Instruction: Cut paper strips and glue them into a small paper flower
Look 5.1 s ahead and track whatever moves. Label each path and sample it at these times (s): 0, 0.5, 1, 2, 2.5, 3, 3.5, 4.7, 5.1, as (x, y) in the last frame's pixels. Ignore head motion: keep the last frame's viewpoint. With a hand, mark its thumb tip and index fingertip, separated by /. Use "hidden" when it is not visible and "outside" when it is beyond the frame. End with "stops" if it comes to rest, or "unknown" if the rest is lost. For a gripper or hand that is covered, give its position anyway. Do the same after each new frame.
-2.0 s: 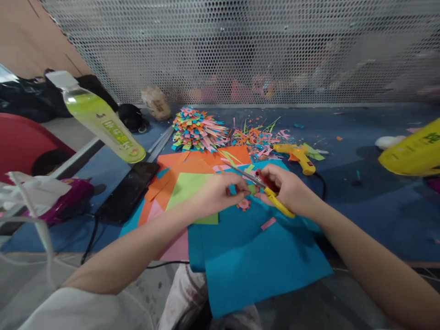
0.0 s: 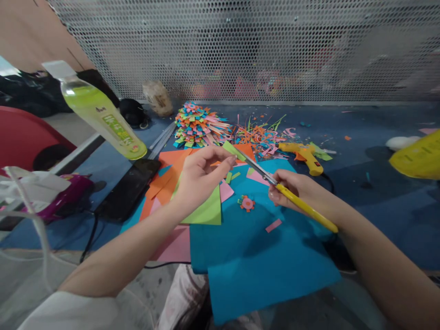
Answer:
small green paper strip: (234, 150) (234, 151) (234, 152) (233, 154) (233, 153) (233, 154) (235, 155) (241, 161) (243, 164)
left hand: (234, 159)/(233, 163) (234, 160)/(233, 164) (236, 160)/(233, 165) (234, 162)/(231, 165) (233, 161)/(231, 165) (235, 160)/(234, 165) (237, 161)/(235, 167) (239, 159)/(238, 171) (242, 163)/(242, 172)

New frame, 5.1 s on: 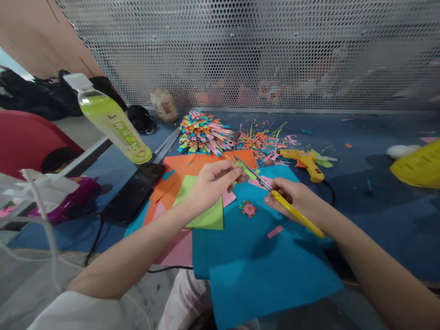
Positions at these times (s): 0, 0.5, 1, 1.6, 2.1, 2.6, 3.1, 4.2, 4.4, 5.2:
yellow-handled scissors: (274, 193) (275, 183) (282, 175) (285, 173) (290, 170) (287, 170) (281, 175) (291, 178) (288, 179) hidden
small green paper strip: (245, 171) (244, 171) (239, 182) (239, 182) (239, 182) (239, 182) hidden hidden hidden hidden
small green paper strip: hidden hidden hidden hidden (231, 180) (231, 180) (233, 181) (264, 184) (264, 186) (246, 149)
left hand: (244, 170)/(244, 178) (241, 170)/(241, 178) (234, 181)/(229, 179) (239, 178)/(255, 155) (259, 146)/(261, 145) (244, 164)/(245, 157) (228, 184)/(233, 180) (263, 190)/(261, 184) (263, 191)/(261, 190) (247, 153)/(244, 157)
right hand: (261, 199)/(275, 197) (263, 188)/(283, 190) (270, 178)/(292, 180) (272, 176)/(294, 179) (276, 173)/(298, 176) (276, 174)/(296, 176) (272, 178)/(290, 179) (269, 179)/(285, 172) (266, 185)/(283, 173) unknown

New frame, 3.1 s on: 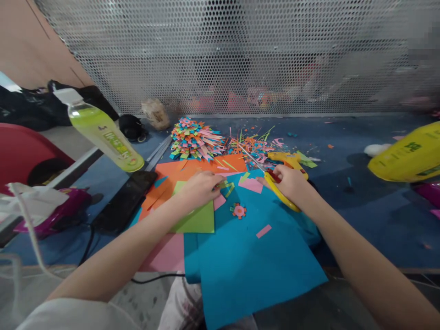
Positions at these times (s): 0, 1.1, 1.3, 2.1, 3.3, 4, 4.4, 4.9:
yellow-handled scissors: (267, 176) (273, 178) (271, 180) hidden (268, 188) stops
small green paper strip: (223, 184) (250, 186) (250, 188) (230, 154) (232, 157) (234, 161) stops
left hand: (219, 187)/(224, 184) (249, 192)/(248, 186) (249, 193)/(248, 192) (231, 158)/(229, 161) (232, 159)/(231, 164) stops
right hand: (260, 179)/(276, 180) (253, 181)/(268, 173) (251, 186)/(266, 174) unknown

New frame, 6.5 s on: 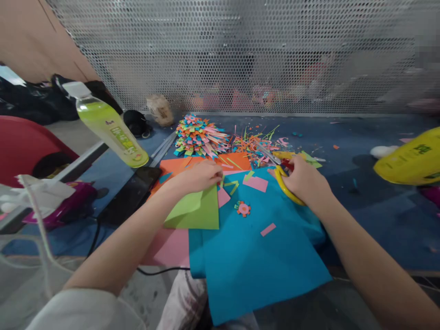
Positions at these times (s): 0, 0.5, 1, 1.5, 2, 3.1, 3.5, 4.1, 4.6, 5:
yellow-handled scissors: (278, 168) (281, 166) (283, 164) (279, 171) hidden (269, 190) stops
small green paper strip: (248, 175) (248, 175) (250, 175) (241, 170) (222, 154) (227, 156) stops
left hand: (221, 178)/(220, 181) (252, 179)/(248, 169) (245, 177)/(251, 167) (245, 172)/(240, 169) (229, 158)/(224, 158) (238, 163)/(235, 167) (236, 161)/(233, 166) (237, 162)/(234, 168) stops

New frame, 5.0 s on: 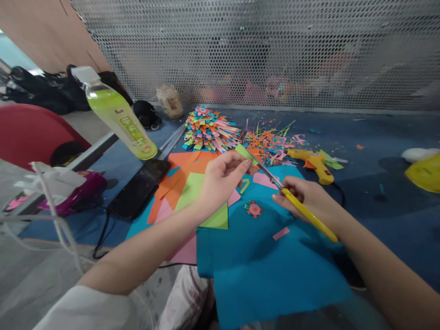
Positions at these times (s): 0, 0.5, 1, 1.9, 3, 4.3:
yellow-handled scissors: (286, 192) (286, 192) (287, 192) (286, 192) (285, 192) (286, 178)
right hand: (267, 196)/(288, 198) (268, 195)/(289, 198) (269, 196)/(287, 198) (269, 196)/(289, 198) (268, 195)/(287, 197) (276, 180)/(296, 183)

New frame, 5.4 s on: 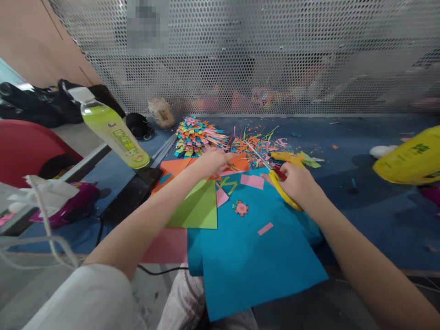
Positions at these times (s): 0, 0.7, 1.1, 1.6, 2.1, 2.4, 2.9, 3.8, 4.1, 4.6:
yellow-handled scissors: (273, 173) (272, 173) (272, 173) (276, 170) (288, 162) (296, 158) (307, 156) (312, 162) (313, 159) (295, 154)
left hand: (227, 166)/(236, 157) (219, 161)/(228, 154) (219, 160)/(229, 156) (227, 153)/(235, 146) (253, 163)/(253, 147) (252, 154)/(252, 153) (262, 152)/(258, 146) (257, 144)/(257, 147) (239, 137)/(238, 139) (228, 150)/(231, 142)
right hand: (266, 176)/(281, 178) (266, 176)/(280, 178) (265, 176)/(279, 178) (269, 174)/(283, 175) (279, 164)/(295, 170) (284, 158)/(300, 166) (299, 158)/(316, 161) (310, 169)/(319, 162) (311, 166)/(323, 162) (293, 162)/(303, 154)

